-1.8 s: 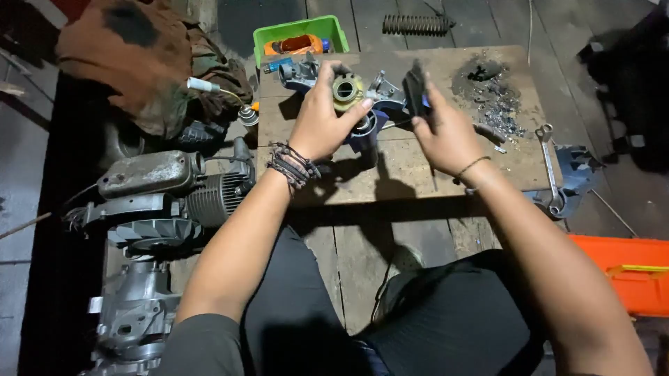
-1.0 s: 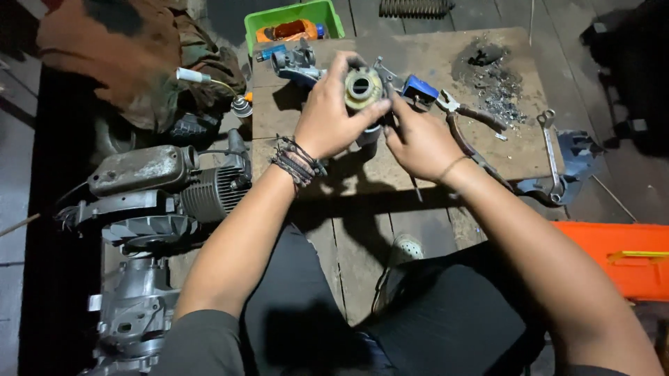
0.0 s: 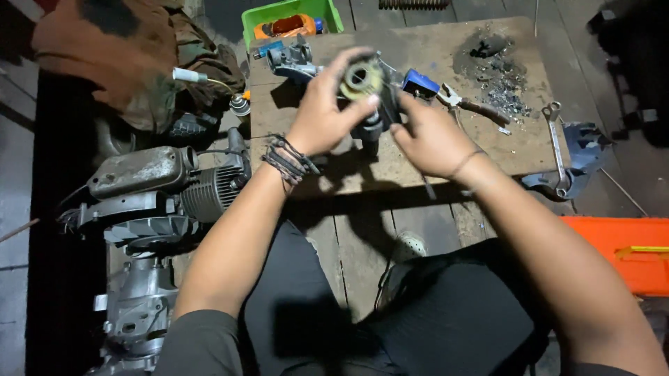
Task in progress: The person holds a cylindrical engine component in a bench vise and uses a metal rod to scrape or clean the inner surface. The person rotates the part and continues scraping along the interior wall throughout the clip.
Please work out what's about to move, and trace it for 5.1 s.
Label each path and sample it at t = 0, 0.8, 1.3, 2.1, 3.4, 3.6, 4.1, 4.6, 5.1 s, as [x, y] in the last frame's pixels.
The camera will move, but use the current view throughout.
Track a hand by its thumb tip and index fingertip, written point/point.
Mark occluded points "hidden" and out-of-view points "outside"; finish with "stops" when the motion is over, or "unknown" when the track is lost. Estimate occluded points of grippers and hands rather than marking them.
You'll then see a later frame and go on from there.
blue and silver handlebar housing with yellow-collared tube: [362, 87] [357, 86] [353, 86] [364, 91] [354, 84] [365, 94] [364, 96] [361, 94] [331, 96]
wide flat metal file: [394, 111] [414, 105] [414, 103] [394, 106] [409, 99] [396, 109] [391, 112] [392, 111] [432, 71]
left hand: [376, 101]/[371, 51] [358, 98]/[362, 51] [362, 87]/[354, 54] [376, 101]/[379, 56] [340, 77]/[357, 47] [356, 89]/[378, 58] [349, 92]/[375, 62] [377, 101]/[374, 64] [319, 71]/[317, 61]
right hand: [399, 129]/[393, 91] [419, 120]/[411, 79] [416, 116]/[406, 91] [398, 117]/[392, 74] [411, 115]/[407, 83] [397, 118]/[395, 95] [391, 124]/[387, 96] [393, 123]/[386, 96] [428, 79]/[433, 74]

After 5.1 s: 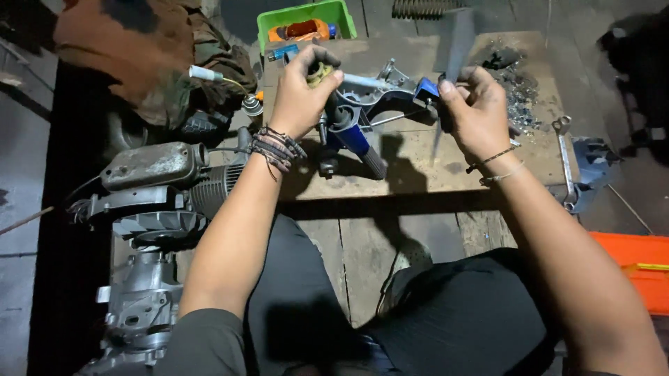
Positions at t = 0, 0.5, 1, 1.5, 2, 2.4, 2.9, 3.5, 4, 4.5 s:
blue and silver handlebar housing with yellow-collared tube: [347, 99] [346, 98] [344, 97] [344, 100] [345, 99] [346, 99] [347, 101] [353, 93] [360, 95] [354, 94]
wide flat metal file: [450, 78] [473, 92] [443, 114] [435, 124] [443, 122] [447, 113] [429, 120] hidden hidden [415, 145]
thin round metal file: [389, 119] [389, 119] [389, 119] [389, 119] [389, 119] [389, 119] [389, 119] hidden hidden [429, 104]
left hand: [336, 74]/[335, 65] [335, 72]/[335, 61] [331, 71]/[332, 62] [331, 76]/[337, 67] [322, 75]/[328, 65] [329, 77]/[334, 67] [336, 81]/[342, 70] [357, 97]/[365, 58] [369, 89]/[374, 71] [358, 73]/[355, 56]
right hand: [445, 86]/[450, 81] [431, 102]/[429, 104] [406, 120]/[403, 117] [395, 130]/[397, 132] [398, 124]/[399, 123] [408, 123]/[403, 123] [443, 136]/[454, 135] [388, 126]/[388, 121] [392, 122]/[391, 114] [436, 95]/[442, 90]

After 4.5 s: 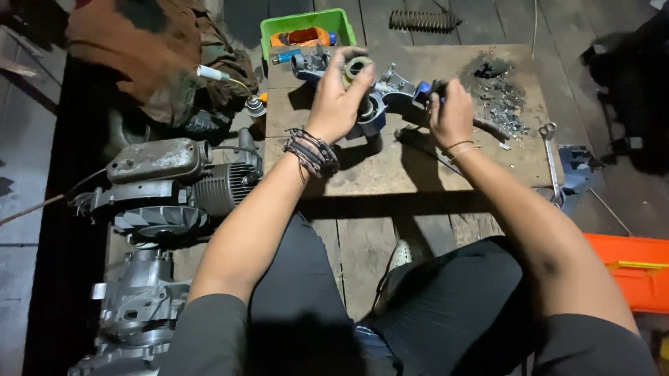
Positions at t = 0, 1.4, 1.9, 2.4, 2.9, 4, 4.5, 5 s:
blue and silver handlebar housing with yellow-collared tube: [364, 89] [374, 100] [379, 84] [383, 88] [377, 84] [369, 89] stops
thin round metal file: [438, 96] [482, 83] [467, 63] [482, 54] [450, 66] [437, 116] [429, 120] [435, 100]
left hand: [369, 68]/[366, 53] [397, 99]/[389, 101] [390, 76]/[367, 55] [393, 83]/[379, 64] [388, 77]/[366, 61] [389, 84]/[365, 71] [395, 88]/[370, 76] [389, 88]/[367, 76]
right hand: [436, 95]/[442, 90] [452, 88]/[447, 91] [454, 80]/[448, 73] [443, 89]/[444, 69] [463, 101]/[452, 69] [421, 125]/[412, 115] [415, 124]/[412, 123] [423, 116]/[424, 111]

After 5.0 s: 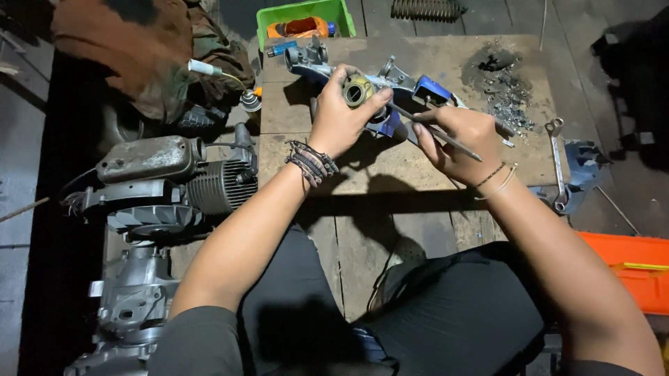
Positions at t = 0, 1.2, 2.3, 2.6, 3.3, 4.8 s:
thin round metal file: [433, 129] [427, 142] [452, 120] [451, 124] [435, 137] [440, 130]
right hand: [421, 124]/[422, 118] [418, 135]/[420, 131] [437, 116]/[437, 115] [434, 119]/[433, 118] [422, 128]/[426, 126] [424, 121]/[432, 125]

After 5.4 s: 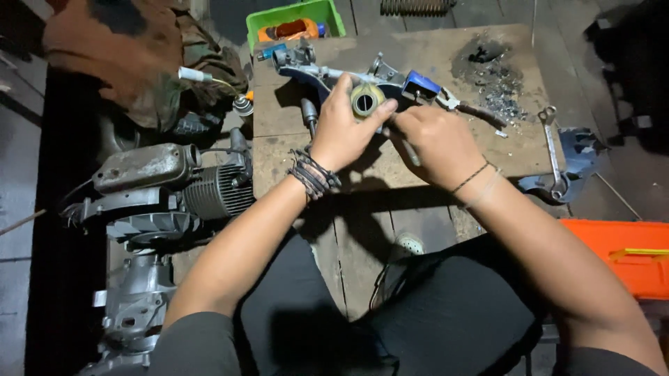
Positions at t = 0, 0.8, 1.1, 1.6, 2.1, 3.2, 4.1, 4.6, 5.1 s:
thin round metal file: [403, 142] [414, 126] [428, 123] [421, 129] [428, 130] [416, 129] [415, 122] [412, 141] [403, 146]
left hand: [395, 103]/[367, 89] [391, 113]/[371, 93] [385, 108]/[362, 85] [391, 115]/[371, 90] [384, 112]/[362, 88] [388, 116]/[366, 89] [391, 116]/[372, 90] [391, 111]/[377, 90] [387, 108]/[371, 91]
right hand: [401, 129]/[404, 131] [402, 114]/[400, 107] [408, 117]/[404, 106] [406, 114]/[401, 113] [406, 119]/[400, 113] [406, 121]/[401, 110] [401, 116]/[399, 109] [397, 127]/[395, 121] [391, 130]/[389, 125]

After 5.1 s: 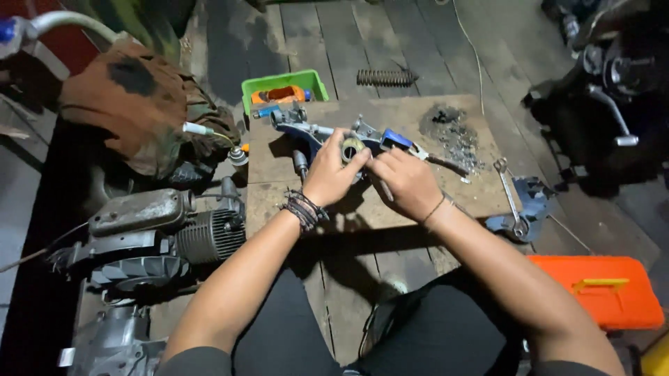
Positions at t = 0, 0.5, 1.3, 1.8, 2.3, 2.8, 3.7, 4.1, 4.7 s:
thin round metal file: [382, 183] [383, 174] [388, 177] [389, 171] stops
right hand: [371, 169]/[369, 165] [373, 169]/[371, 161] [374, 163]/[373, 159] [376, 163]/[378, 160] stops

